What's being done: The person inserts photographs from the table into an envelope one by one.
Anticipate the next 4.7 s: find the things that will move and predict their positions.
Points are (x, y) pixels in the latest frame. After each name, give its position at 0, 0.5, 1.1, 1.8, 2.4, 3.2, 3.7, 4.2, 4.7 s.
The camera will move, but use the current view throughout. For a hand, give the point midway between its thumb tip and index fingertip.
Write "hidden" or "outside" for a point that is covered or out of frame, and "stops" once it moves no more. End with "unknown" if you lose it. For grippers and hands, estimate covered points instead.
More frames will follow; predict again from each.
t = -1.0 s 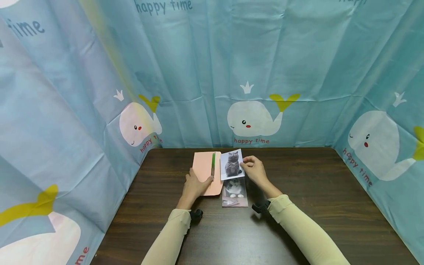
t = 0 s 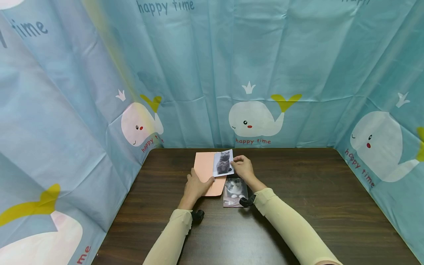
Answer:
photo of a dark gray cat on white: (223, 163) (221, 164) (219, 165) (217, 165) stops
right hand: (228, 162) (224, 162) (222, 166) (217, 167) (215, 168) (212, 167) (210, 167) (212, 169) (223, 174)

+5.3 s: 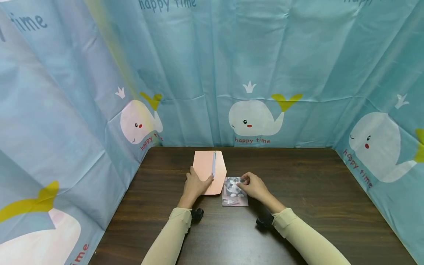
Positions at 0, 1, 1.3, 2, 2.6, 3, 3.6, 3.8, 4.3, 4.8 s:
pinkish photo of a gray and white kitten: (235, 191) (235, 192) (235, 192) (234, 193) (234, 194) (238, 191) (242, 175) (240, 171) (231, 166) (225, 165)
right hand: (236, 184) (240, 195) (239, 193) (239, 195) (240, 192) (244, 188) (248, 174) (246, 171) (238, 166) (233, 164)

